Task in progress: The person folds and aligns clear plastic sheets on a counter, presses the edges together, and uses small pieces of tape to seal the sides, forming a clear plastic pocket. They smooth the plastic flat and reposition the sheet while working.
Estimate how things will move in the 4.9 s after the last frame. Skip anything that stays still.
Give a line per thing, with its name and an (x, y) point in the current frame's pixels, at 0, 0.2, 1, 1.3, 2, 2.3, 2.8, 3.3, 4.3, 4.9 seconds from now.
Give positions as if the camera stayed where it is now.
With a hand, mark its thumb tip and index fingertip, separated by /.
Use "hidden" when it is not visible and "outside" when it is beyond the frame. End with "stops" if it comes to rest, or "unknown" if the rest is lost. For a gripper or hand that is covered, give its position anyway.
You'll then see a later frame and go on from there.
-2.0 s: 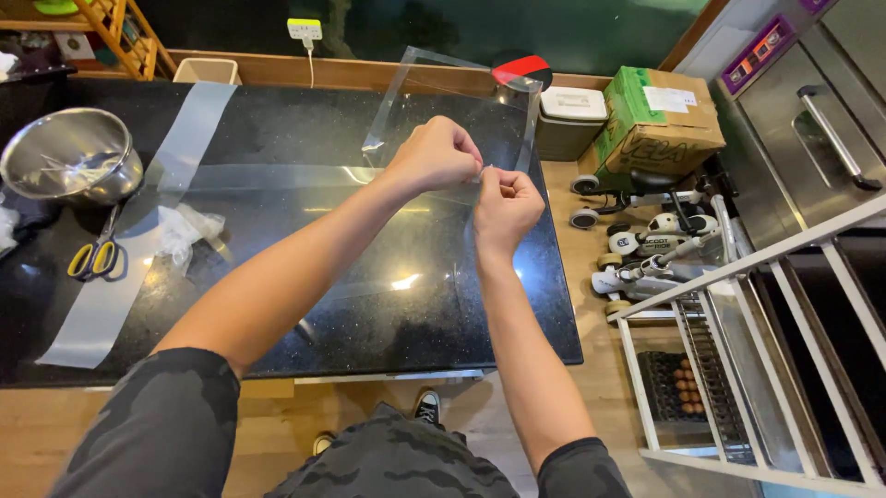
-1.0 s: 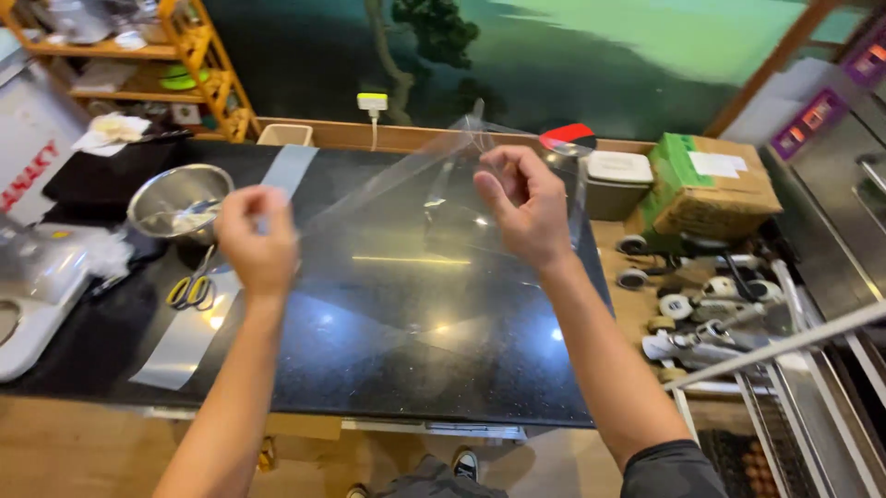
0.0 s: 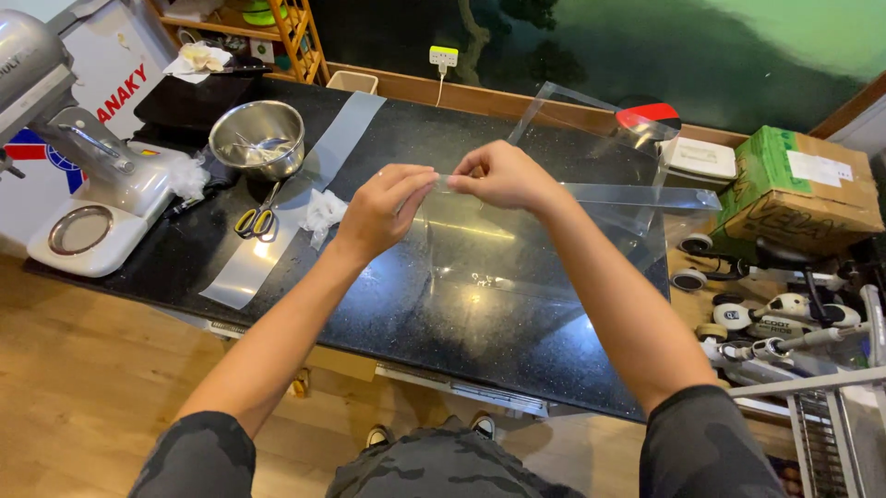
clear plastic sheet with folded edges: (554, 263) (550, 273) (532, 258) (533, 256) (534, 247) (531, 243) (510, 248) (561, 153) (551, 180) (528, 200)
clear plastic sheet folded into a tray: (584, 173) (584, 173) (584, 173) (584, 173) (584, 173) (584, 173) (584, 173) (584, 173) (584, 173) (532, 194)
left hand: (427, 190)/(432, 176) (430, 192)/(436, 182) (404, 200)/(414, 194) (404, 202)/(415, 192) (413, 173)/(411, 182) (416, 157)/(408, 154) (399, 198)/(414, 202) (464, 132)/(470, 133) (466, 179)/(465, 173) (439, 206)/(437, 206)
right hand: (451, 183)/(457, 182) (447, 188)/(445, 192) (427, 191)/(445, 200) (425, 190)/(434, 200) (428, 180)/(432, 186) (465, 131)/(479, 102) (603, 304)/(599, 282) (660, 212)/(652, 224) (631, 215)/(640, 209) (621, 226)/(615, 225)

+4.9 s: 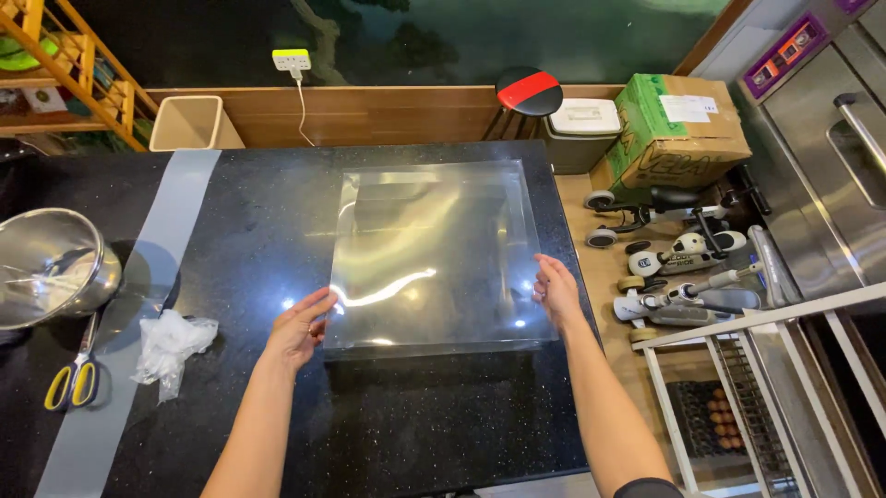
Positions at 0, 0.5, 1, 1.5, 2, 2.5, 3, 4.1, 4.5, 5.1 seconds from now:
clear plastic sheet with folded edges: (436, 257) (425, 266) (422, 254) (424, 254) (425, 254) (430, 297) (419, 300) stops
clear plastic sheet folded into a tray: (438, 263) (424, 275) (423, 263) (424, 263) (426, 263) (431, 308) (417, 314) (416, 307) stops
left hand: (332, 299)/(331, 292) (324, 322)/(322, 336) (317, 326)/(324, 338) (319, 329)/(328, 347) (325, 334)/(329, 334) (315, 379)/(342, 382) (287, 388)/(333, 393) (307, 394)/(281, 400) (302, 393)/(274, 396) (300, 382)/(316, 388)
right hand: (542, 261)/(536, 257) (523, 303)/(535, 322) (523, 322)/(526, 337) (523, 318)/(525, 330) (530, 320)/(530, 307) (556, 343)/(533, 343) (548, 340)/(521, 352) (540, 355)/(517, 357) (541, 363)/(519, 358) (531, 361)/(522, 354)

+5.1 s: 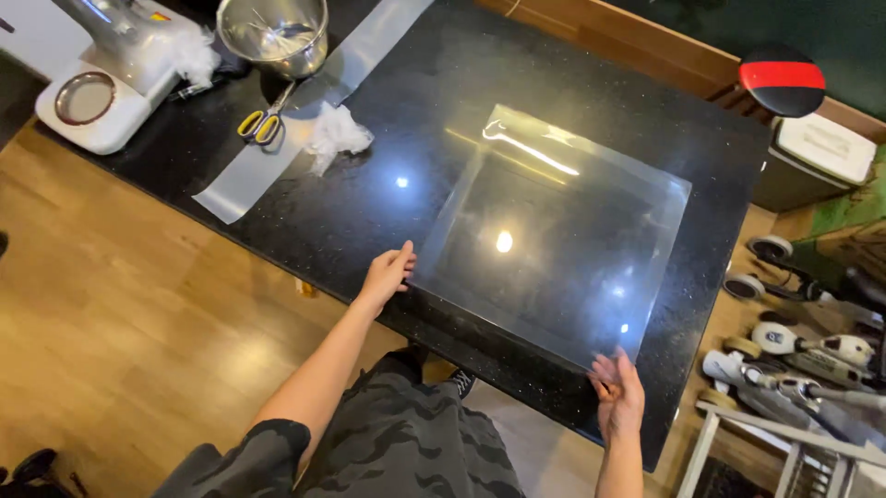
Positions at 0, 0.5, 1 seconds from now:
left hand: (408, 245)/(415, 260) (428, 255)/(436, 268) (393, 278)/(405, 293)
right hand: (623, 360)/(614, 348) (675, 360)/(630, 353) (637, 366)/(609, 360)

